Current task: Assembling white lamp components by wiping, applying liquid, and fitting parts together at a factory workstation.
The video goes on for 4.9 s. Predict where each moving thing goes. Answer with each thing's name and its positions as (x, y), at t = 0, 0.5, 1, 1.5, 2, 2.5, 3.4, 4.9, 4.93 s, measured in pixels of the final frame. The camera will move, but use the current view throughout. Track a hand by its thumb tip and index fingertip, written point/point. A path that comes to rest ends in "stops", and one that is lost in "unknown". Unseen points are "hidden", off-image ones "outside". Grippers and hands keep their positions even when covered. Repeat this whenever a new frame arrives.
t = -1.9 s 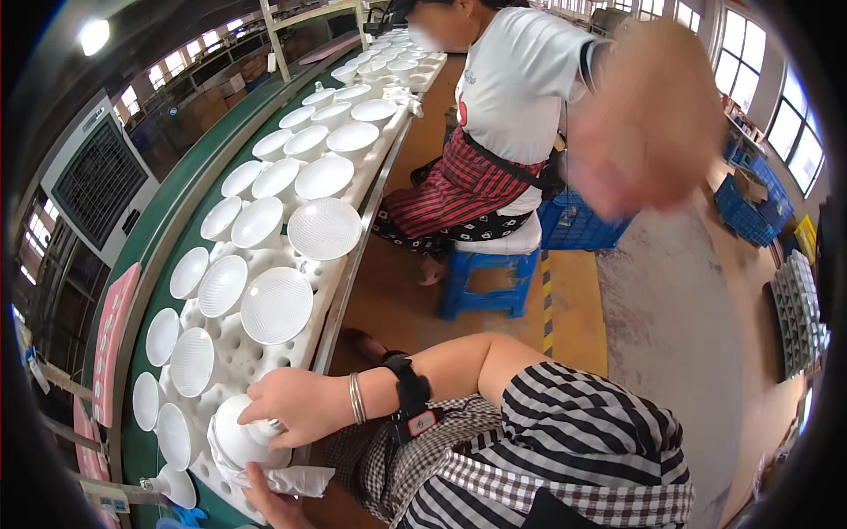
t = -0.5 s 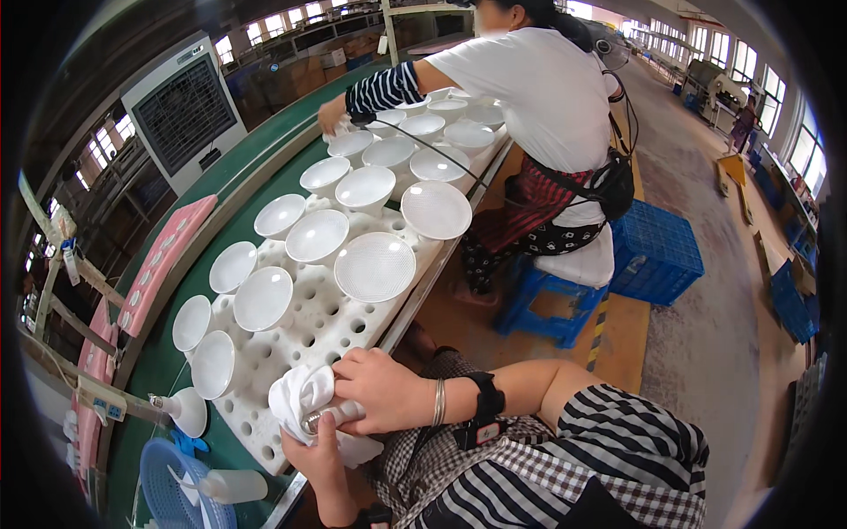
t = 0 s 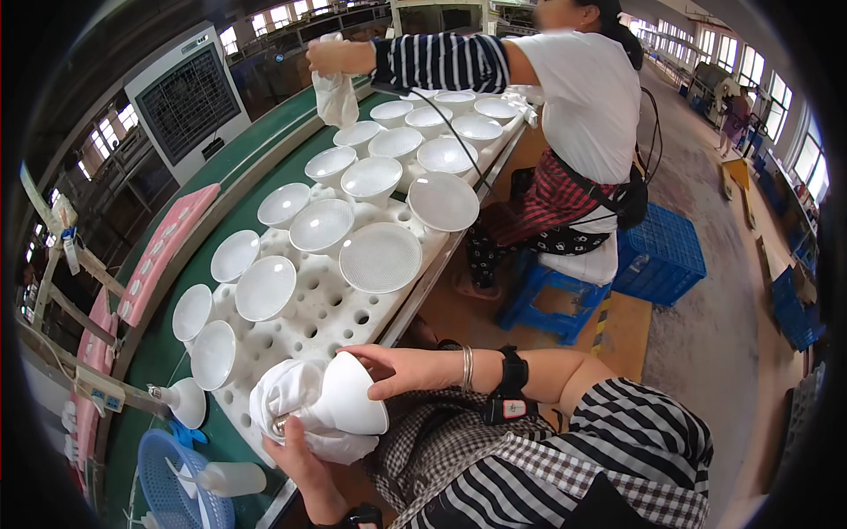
white cone-shaped lamp: (341, 398) (340, 399) (298, 402) (348, 409) (359, 393) (342, 391) (293, 381) (309, 363) (309, 362)
white wiping cloth: (288, 397) (289, 397) (259, 402) (293, 400) (303, 391) (289, 391) (248, 389) (282, 400) (283, 401)
left hand: (291, 420)/(276, 400) (287, 417)/(275, 399) (250, 423)/(246, 402) (291, 436)/(271, 408) (314, 425)/(287, 402) (301, 411)/(285, 396) (246, 401)/(242, 387) (270, 391)/(258, 375) (270, 391)/(258, 375)
right hand: (365, 394)/(342, 351) (375, 376)/(352, 353) (381, 401)/(355, 374) (369, 383)/(342, 386) (371, 367)/(344, 368) (349, 393)/(340, 347) (408, 315)/(403, 316) (377, 385)/(363, 378) (376, 375)/(364, 370)

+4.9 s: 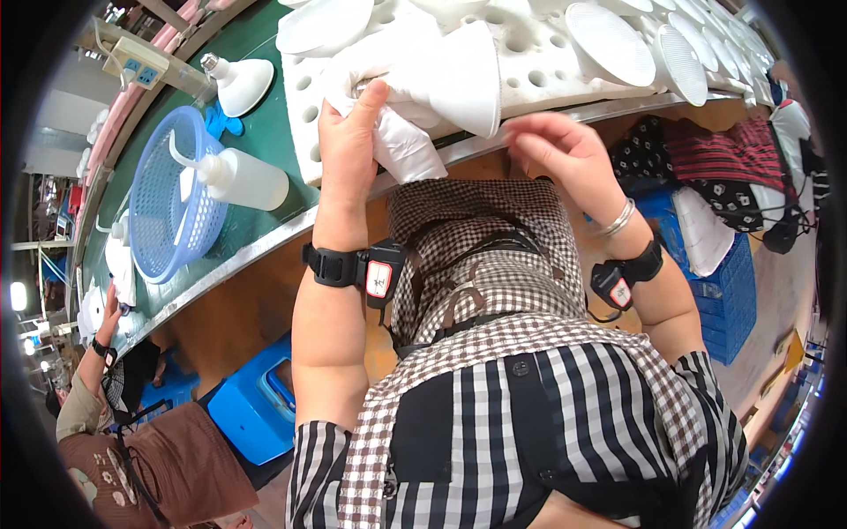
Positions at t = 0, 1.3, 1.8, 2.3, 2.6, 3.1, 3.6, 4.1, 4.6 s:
white cone-shaped lamp: (453, 79) (406, 96) (407, 101) (409, 101) (405, 103) (399, 108) stops
white wiping cloth: (384, 106) (345, 78) (349, 81) (348, 82) (347, 82) (343, 87) stops
left hand: (379, 82)/(370, 63) (342, 95)/(333, 85) (344, 97)/(339, 87) (346, 98)/(339, 86) (342, 98)/(336, 87) (335, 101)/(327, 89) (344, 103)/(325, 101) (341, 108)/(329, 105) (339, 110)/(329, 108)
right hand: (526, 145)/(512, 131) (529, 97)/(528, 90) (524, 109)/(525, 98) (535, 112)/(535, 103) (665, 137)/(664, 128) (745, 155)/(722, 148) (748, 144)/(730, 144) (738, 141)/(736, 145) (679, 165)/(678, 161)

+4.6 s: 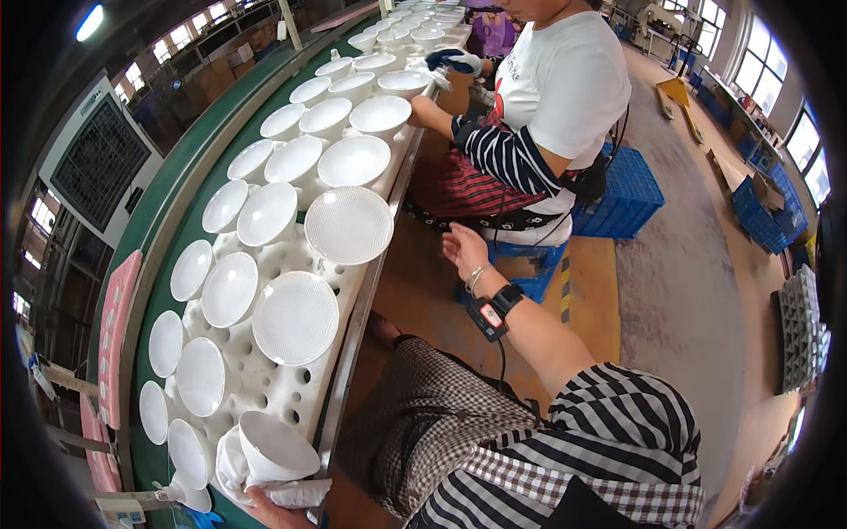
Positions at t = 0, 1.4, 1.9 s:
right hand: (455, 227)/(453, 222) (455, 251)/(450, 250) (447, 247)/(438, 245)

